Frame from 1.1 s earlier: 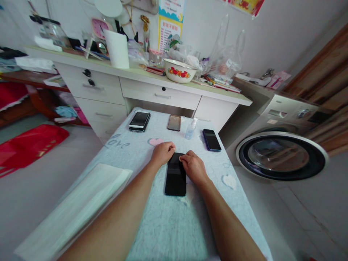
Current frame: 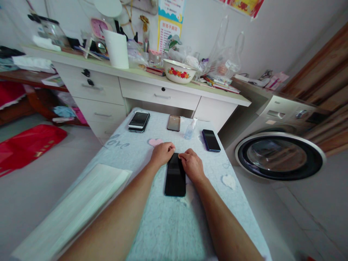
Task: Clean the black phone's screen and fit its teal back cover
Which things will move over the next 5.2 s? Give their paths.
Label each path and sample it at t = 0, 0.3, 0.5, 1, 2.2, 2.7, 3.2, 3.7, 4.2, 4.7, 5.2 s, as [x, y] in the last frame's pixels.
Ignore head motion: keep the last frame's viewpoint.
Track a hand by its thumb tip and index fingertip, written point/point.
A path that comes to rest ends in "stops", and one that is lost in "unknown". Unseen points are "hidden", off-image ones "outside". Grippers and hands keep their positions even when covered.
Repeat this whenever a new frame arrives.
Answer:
small beige cleaning wipe: [180, 157] [176, 157] [174, 159] [170, 170] [170, 160] [167, 172] [169, 163] [173, 156] [180, 157] [177, 158] [172, 163]
right hand: [180, 157]/[178, 157] [177, 157]/[175, 158] [175, 160]/[172, 162] [173, 170]/[168, 172] [172, 161]/[168, 162] [168, 172]/[165, 174] [170, 163]/[167, 164] [174, 157]/[172, 158] [181, 157]/[178, 158] [177, 157]/[175, 159] [173, 163]/[171, 165]

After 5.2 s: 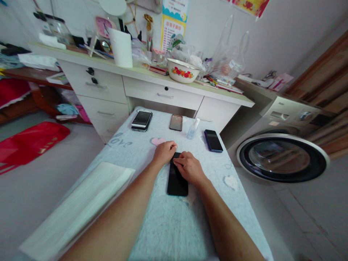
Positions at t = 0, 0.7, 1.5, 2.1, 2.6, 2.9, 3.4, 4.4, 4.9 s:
small beige cleaning wipe: [175, 162] [174, 165] [174, 165] [172, 170] [180, 161] [182, 158] [176, 164] [176, 167] [181, 161]
right hand: [176, 163]/[173, 164] [175, 166]/[171, 166] [175, 166]/[173, 168] [174, 172]/[171, 173] [181, 162]/[178, 163] [182, 158]/[180, 159] [177, 166]/[174, 167] [178, 168]/[174, 168] [183, 162]/[179, 162]

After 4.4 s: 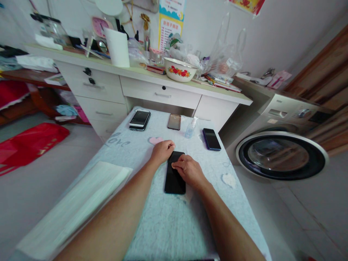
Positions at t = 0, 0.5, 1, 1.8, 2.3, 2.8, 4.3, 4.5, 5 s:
small beige cleaning wipe: [173, 166] [179, 160] [178, 162] [171, 169] [177, 163] [180, 160] [175, 164] [177, 161] [181, 158]
right hand: [175, 167]/[171, 167] [180, 160]/[177, 161] [179, 162]/[176, 163] [174, 170]/[170, 171] [179, 164]/[175, 164] [182, 161]/[179, 161] [177, 164]/[173, 165] [178, 162]/[175, 162] [182, 158]/[179, 157]

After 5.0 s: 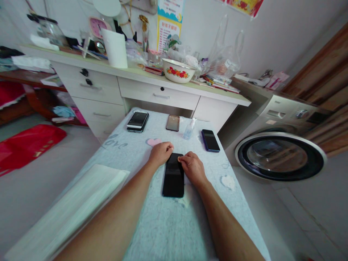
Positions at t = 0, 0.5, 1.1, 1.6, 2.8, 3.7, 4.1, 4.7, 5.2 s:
small beige cleaning wipe: [179, 159] [181, 158] [182, 157] [178, 163] [181, 156] [170, 153] [181, 154] [183, 161] [181, 167]
left hand: [171, 149]/[173, 151] [171, 149]/[173, 151] [172, 150]/[173, 151] [172, 150]/[173, 151] [169, 141]/[172, 145] [168, 141]/[171, 144] [172, 150]/[173, 151] stops
right hand: [181, 160]/[177, 159] [183, 159]/[179, 158] [184, 158]/[180, 157] [179, 164]/[176, 164] [182, 157]/[179, 157] [171, 153]/[168, 155] [182, 154]/[179, 155] [184, 161]/[180, 161] [184, 168]/[179, 169]

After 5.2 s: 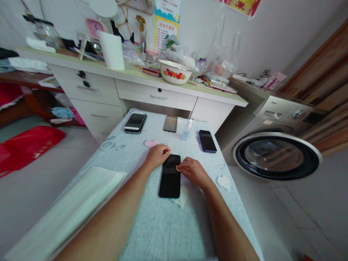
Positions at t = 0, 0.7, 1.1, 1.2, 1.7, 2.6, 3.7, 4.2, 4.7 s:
small beige cleaning wipe: [178, 168] [179, 160] [175, 162] [177, 160] [172, 158] [164, 163] [163, 173] [170, 164] [168, 161]
left hand: [169, 152]/[170, 155] [168, 148]/[170, 150] stops
right hand: [181, 169]/[176, 171] [180, 161]/[176, 160] [176, 162]/[173, 162] [178, 161]/[174, 161] [172, 158]/[170, 160] [167, 164]/[162, 166] [165, 174]/[162, 176] [171, 165]/[168, 165] [169, 162]/[167, 164]

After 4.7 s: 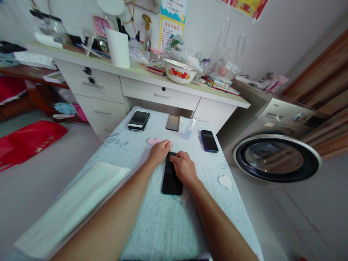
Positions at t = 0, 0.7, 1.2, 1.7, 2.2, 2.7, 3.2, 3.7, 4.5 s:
small beige cleaning wipe: [171, 159] [175, 156] [171, 155] [172, 155] [173, 154] [174, 155] [174, 155] [175, 155] [180, 156]
right hand: [172, 160]/[170, 161] [176, 157]/[173, 158] [171, 156]/[169, 158] [172, 157]/[168, 157] [175, 156]/[172, 156] [173, 156]/[169, 155] [173, 157]/[169, 155] [177, 155]/[175, 156] [181, 156]/[179, 157]

